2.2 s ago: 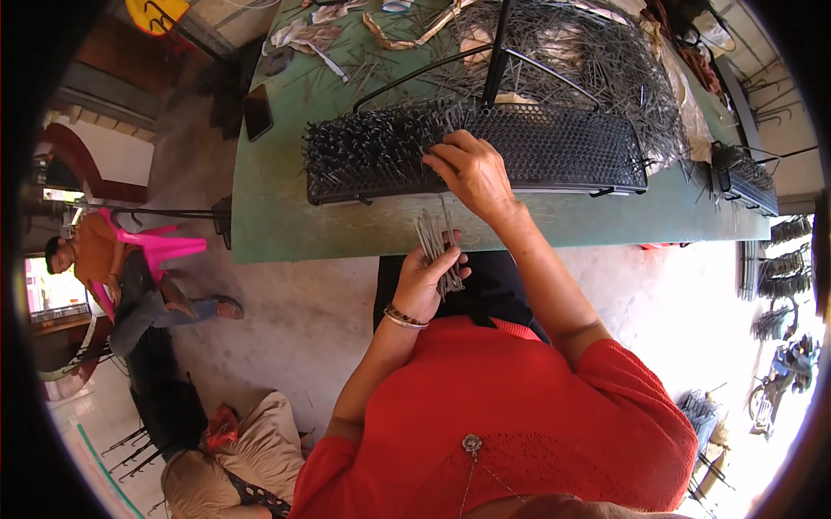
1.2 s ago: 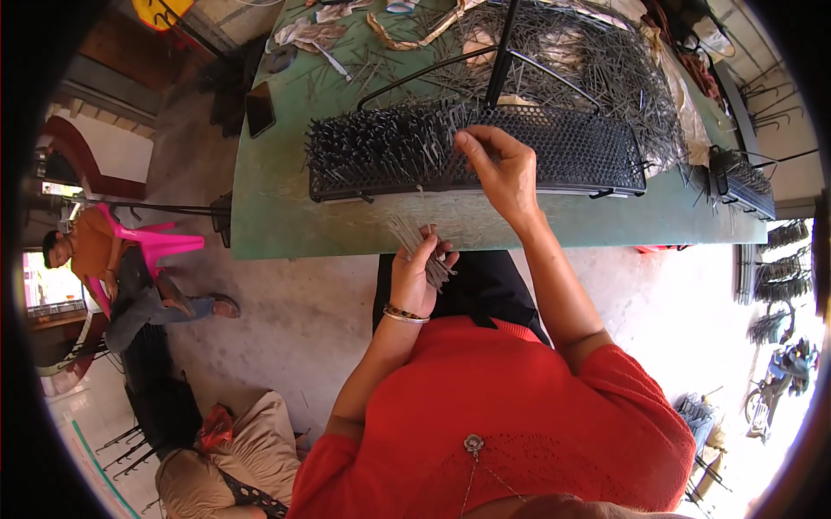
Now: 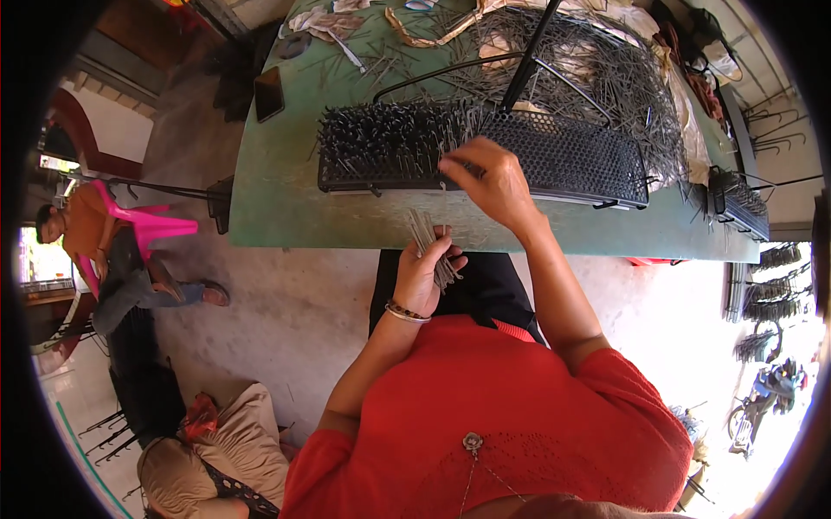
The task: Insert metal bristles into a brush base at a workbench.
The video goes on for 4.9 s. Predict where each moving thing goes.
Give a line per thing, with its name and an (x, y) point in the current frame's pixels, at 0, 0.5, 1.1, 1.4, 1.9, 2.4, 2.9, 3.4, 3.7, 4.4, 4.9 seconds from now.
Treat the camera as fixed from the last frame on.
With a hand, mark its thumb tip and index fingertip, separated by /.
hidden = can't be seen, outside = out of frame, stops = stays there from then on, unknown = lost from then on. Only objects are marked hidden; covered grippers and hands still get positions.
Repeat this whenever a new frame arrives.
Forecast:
bundle of metal bristles: (434, 249) (445, 253) (448, 249) (445, 250) (448, 247) (446, 248) (445, 255) (451, 246) (456, 239) (475, 218) (472, 214)
single metal bristle: hidden hidden hidden hidden hidden hidden hidden (466, 228) (485, 202) (514, 115) (515, 112)
left hand: (446, 240)/(447, 233) (451, 240)/(462, 231) (454, 241)/(463, 232) (455, 241)/(465, 232) (462, 248)/(469, 234) (461, 247)/(468, 233) (459, 250)/(465, 238) (463, 240)/(467, 229) (465, 225)/(472, 218) (487, 209)/(496, 206) (483, 210)/(488, 209)
right hand: (451, 166)/(455, 153) (472, 139)/(475, 127) (449, 159)/(447, 147) (450, 160)/(448, 148) (448, 159)/(443, 145) (452, 159)/(449, 144) (452, 161)/(448, 149) (461, 209)/(460, 206) (498, 166)/(491, 165) (536, 104)/(539, 98) (535, 106)/(538, 98)

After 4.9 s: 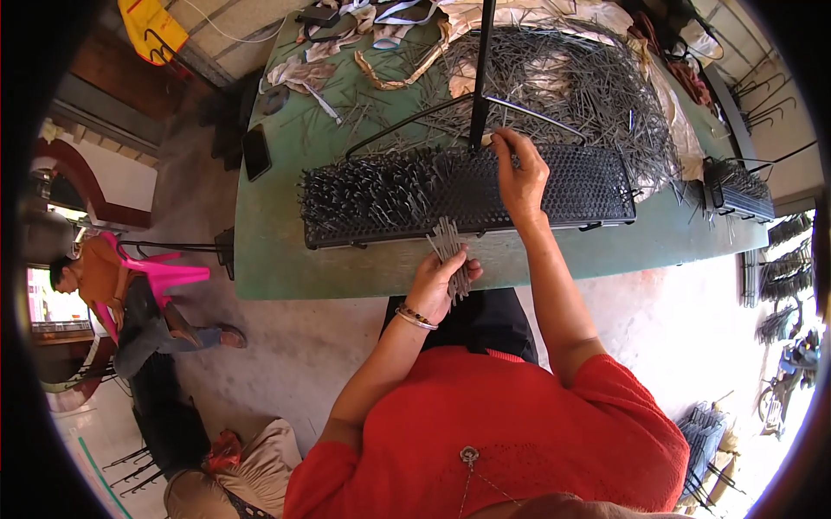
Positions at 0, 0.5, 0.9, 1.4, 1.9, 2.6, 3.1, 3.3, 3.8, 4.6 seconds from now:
single metal bristle: hidden hidden (452, 229) (472, 169) (442, 131) (458, 148) hidden hidden hidden hidden
single metal bristle: hidden hidden hidden hidden hidden hidden (474, 233) (479, 165) (469, 147) hidden
right hand: (500, 140)/(502, 132) (478, 149)/(479, 139) (453, 217)/(460, 213) (483, 161)/(487, 148) (464, 138)/(466, 123) (464, 148)/(464, 135) (470, 202)/(470, 204) (490, 148)/(489, 146) (478, 133)/(480, 124) (459, 212)/(464, 208)

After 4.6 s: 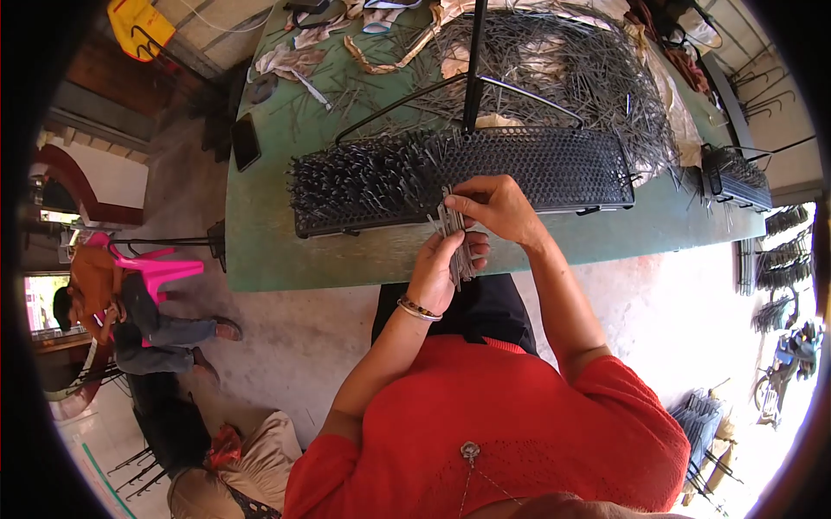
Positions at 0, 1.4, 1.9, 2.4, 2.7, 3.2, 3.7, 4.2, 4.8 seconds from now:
single metal bristle: (449, 210) (447, 119) (444, 133) (442, 135) stops
right hand: (454, 196)/(459, 193) (465, 121)/(470, 113) (455, 127)/(459, 117) (453, 132)/(457, 120) (453, 129)/(459, 119) (449, 130)/(455, 121) (452, 125)/(460, 120) stops

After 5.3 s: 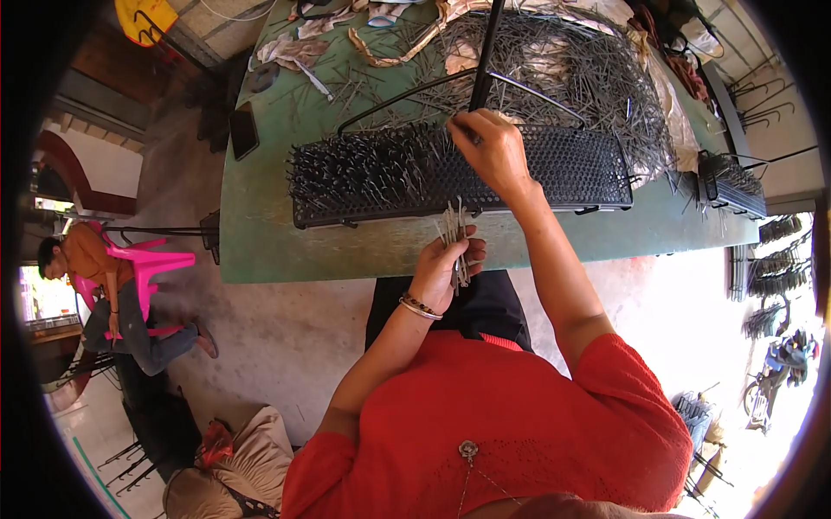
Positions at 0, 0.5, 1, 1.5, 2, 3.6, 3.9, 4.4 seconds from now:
right hand: (456, 128)/(461, 121) (454, 126)/(456, 117) (453, 126)/(456, 118) (457, 134)/(460, 126) (459, 130)/(462, 124) (467, 129)/(467, 116) (468, 138)/(472, 126) (475, 176)/(473, 177)

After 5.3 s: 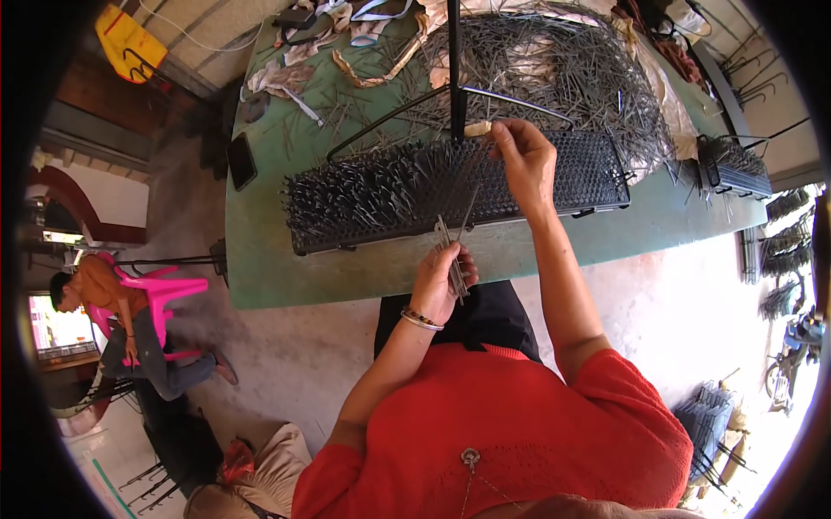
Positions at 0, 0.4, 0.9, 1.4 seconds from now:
single metal bristle: (480, 151) (469, 139) (453, 144) (449, 143)
right hand: (495, 129)/(492, 130) (482, 120)/(483, 113) (467, 129)/(467, 120) (462, 139)/(460, 129)

